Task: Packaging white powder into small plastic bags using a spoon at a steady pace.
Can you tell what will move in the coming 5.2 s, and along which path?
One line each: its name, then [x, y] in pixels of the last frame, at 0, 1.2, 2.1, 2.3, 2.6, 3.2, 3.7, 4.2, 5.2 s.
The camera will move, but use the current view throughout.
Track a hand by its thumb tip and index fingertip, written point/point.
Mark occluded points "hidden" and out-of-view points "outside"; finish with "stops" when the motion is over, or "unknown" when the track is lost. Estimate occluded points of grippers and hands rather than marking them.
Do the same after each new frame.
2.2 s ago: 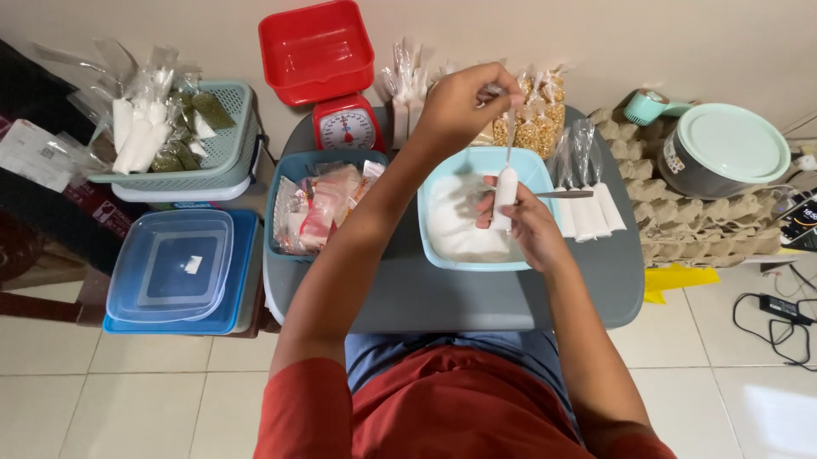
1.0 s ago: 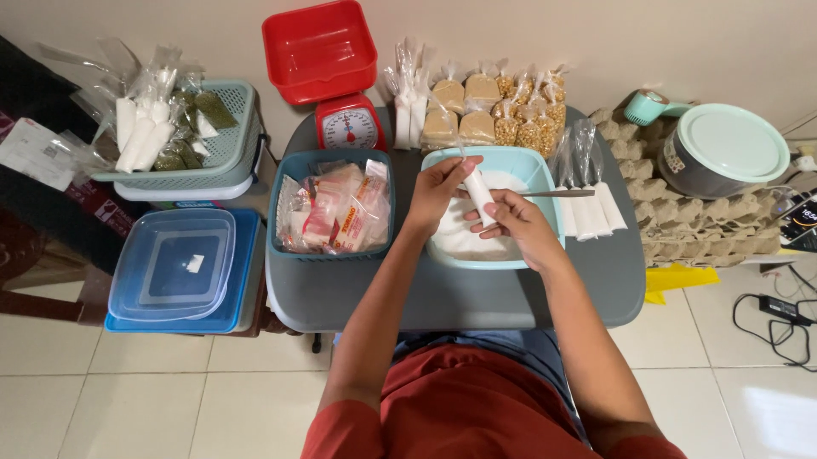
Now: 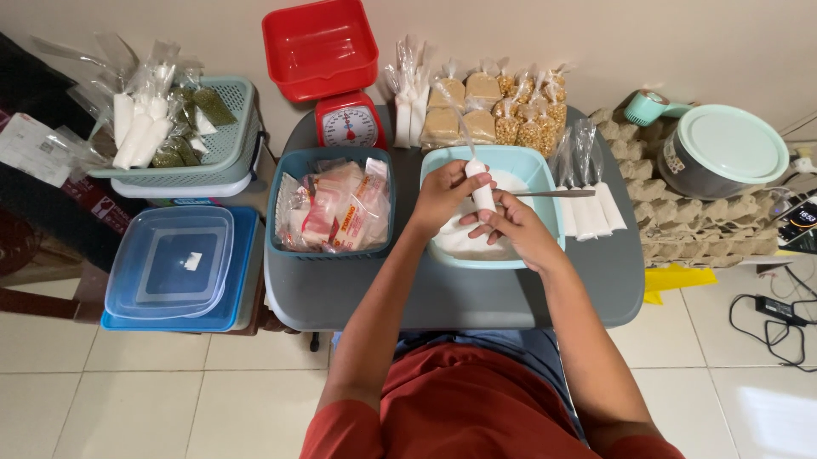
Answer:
small plastic bag filled with white powder: [481, 190] [477, 192] [493, 179] [491, 179] [492, 177] [482, 186] [480, 185] [540, 170] [607, 207]
left hand: [489, 176]/[485, 167] [484, 162]/[489, 164] [499, 195]/[495, 166] [497, 194]/[496, 170] [497, 193]/[497, 175] [487, 164]/[490, 176] [464, 155]/[474, 150] [476, 174]/[474, 178] [464, 158]/[491, 176]
right hand: [481, 213]/[478, 205] [478, 219]/[473, 209] [487, 210]/[481, 202] [482, 214]/[481, 203] [486, 206]/[480, 203] [481, 213]/[472, 212] [481, 213]/[480, 200] [533, 194]/[531, 183] [624, 213]/[630, 213]

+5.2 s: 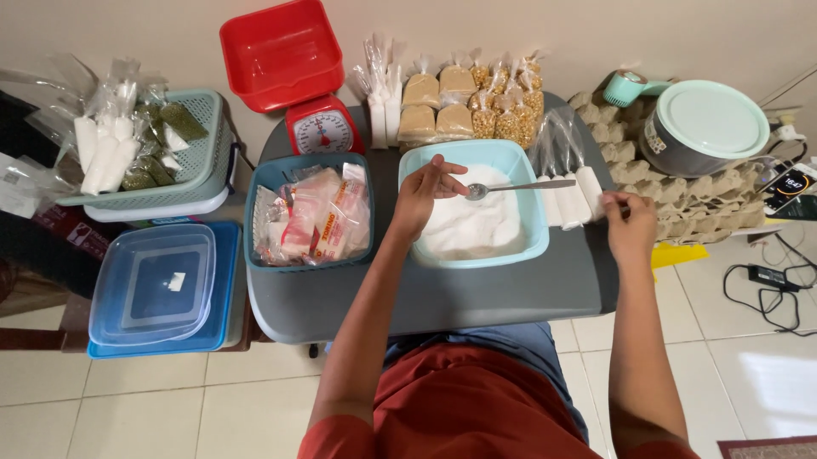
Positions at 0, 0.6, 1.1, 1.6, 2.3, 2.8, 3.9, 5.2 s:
pack of plastic bags with orange label: [342, 222] [342, 222] [342, 222] [342, 222] [333, 215] [322, 201] [338, 219] [338, 219]
left hand: [437, 155]/[467, 171] [446, 163]/[457, 166] [463, 173]/[469, 182] [431, 182]/[427, 158] [347, 236]/[320, 217] [307, 208]/[302, 199] [298, 216]/[275, 212] [283, 222]/[280, 213]
right hand: [607, 196]/[614, 195] [626, 194]/[625, 185] [502, 212]/[511, 211] [463, 223]/[469, 210] [470, 229]/[473, 215] stops

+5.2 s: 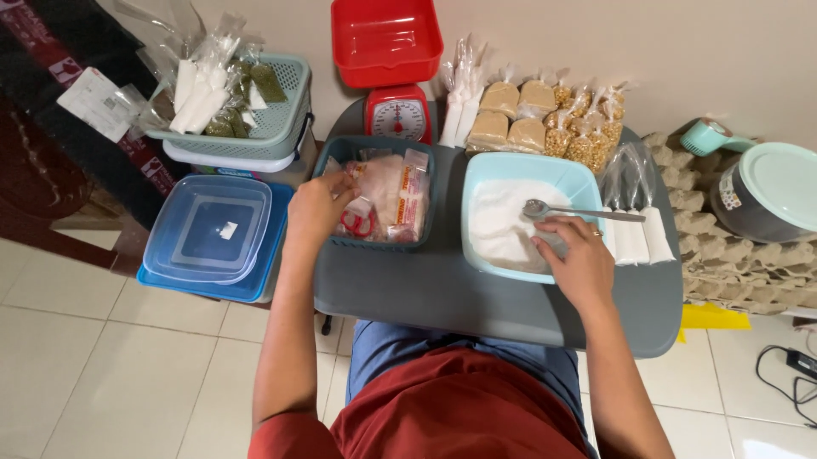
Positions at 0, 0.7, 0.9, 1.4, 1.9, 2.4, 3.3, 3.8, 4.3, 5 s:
narrow clear plastic bag: hidden hidden hidden [499, 216] [516, 225] [505, 227] [537, 208] stops
bundle of clear empty plastic bags: [349, 182] [368, 174] [375, 166] [438, 148] [443, 158] [396, 179] [390, 183] stops
left hand: [353, 193]/[351, 184] [363, 151]/[357, 145] [369, 143]/[372, 141] [439, 142]/[440, 144] [448, 158]/[442, 165] [445, 200]/[441, 159] [534, 217]/[534, 203] [545, 219]/[549, 189] [538, 218]/[537, 202] [532, 203]/[530, 197]
right hand: [534, 240]/[539, 229] [534, 238]/[542, 224] [535, 240]/[541, 226] [490, 235]/[495, 195] [532, 229]/[530, 227] [515, 233]/[510, 232] [544, 216]/[544, 216] [548, 213]/[547, 222] [545, 214]/[544, 218] [549, 214]/[565, 213]

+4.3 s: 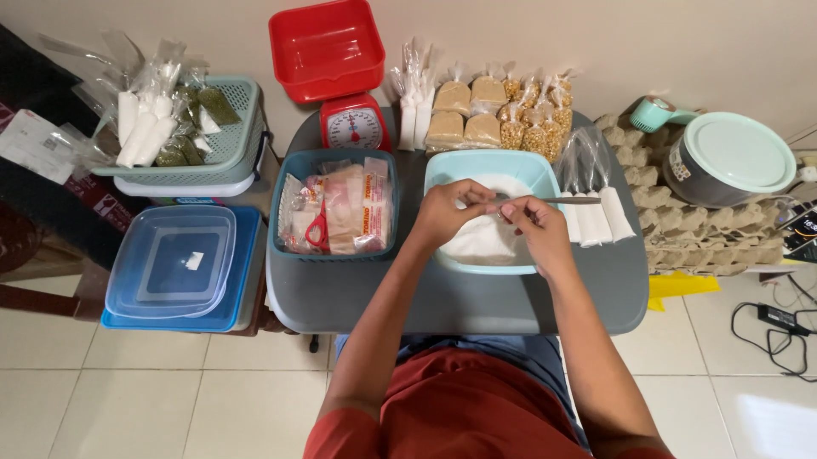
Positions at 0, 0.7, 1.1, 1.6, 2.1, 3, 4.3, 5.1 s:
long metal spoon: [548, 200] [548, 200] [548, 200] [548, 200] [548, 200] [548, 200] [583, 195] [550, 196]
narrow clear plastic bag: [495, 205] [496, 201] [494, 203] [495, 202] [493, 201] [492, 199] [472, 189] [476, 192]
left hand: [495, 212]/[493, 197] [488, 198]/[485, 193] [490, 203]/[488, 196] [490, 204]/[489, 195] [492, 207]/[490, 192] [486, 193]/[485, 191] [472, 185]/[471, 186] [477, 190]/[475, 191]
right hand: [503, 207]/[502, 211] [506, 207]/[521, 204] [506, 207]/[511, 203] [511, 204]/[515, 203] [505, 208]/[509, 203] [510, 208]/[510, 203] [662, 207]/[642, 199] [623, 194]/[599, 190]

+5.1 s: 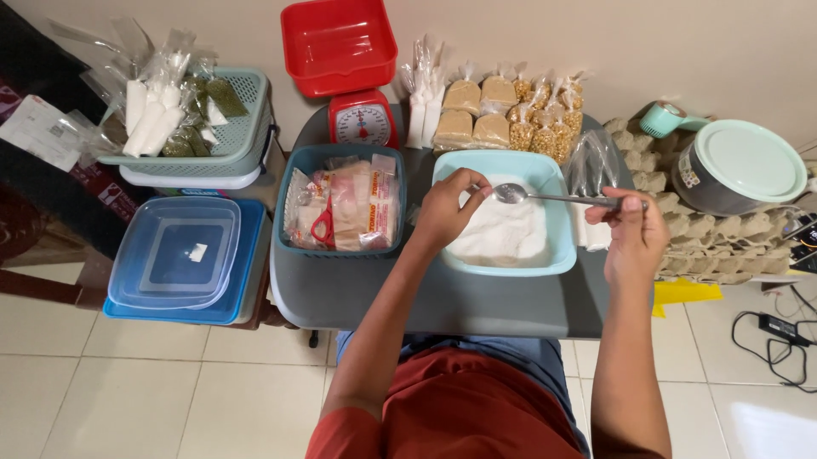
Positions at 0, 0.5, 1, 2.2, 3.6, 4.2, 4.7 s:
long metal spoon: [564, 198] [569, 195] [566, 188] [568, 212] [578, 202] [555, 189] [556, 177]
right hand: [634, 198]/[609, 193] [635, 189]/[609, 193] [637, 182]/[608, 188] [629, 200]/[603, 206] [648, 198]/[625, 199] [624, 174]/[596, 176] [610, 155]/[580, 165]

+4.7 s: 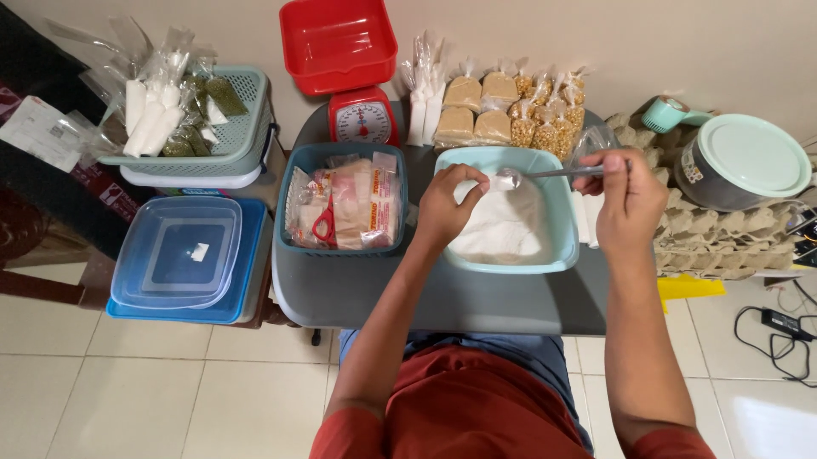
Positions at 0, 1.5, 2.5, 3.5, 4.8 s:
long metal spoon: [559, 173] [561, 203] [581, 190] [558, 180] [554, 212]
right hand: [614, 151]/[583, 162] [607, 196]/[583, 200] [658, 180]/[632, 182] [623, 157]/[592, 167] [599, 202]/[575, 207]

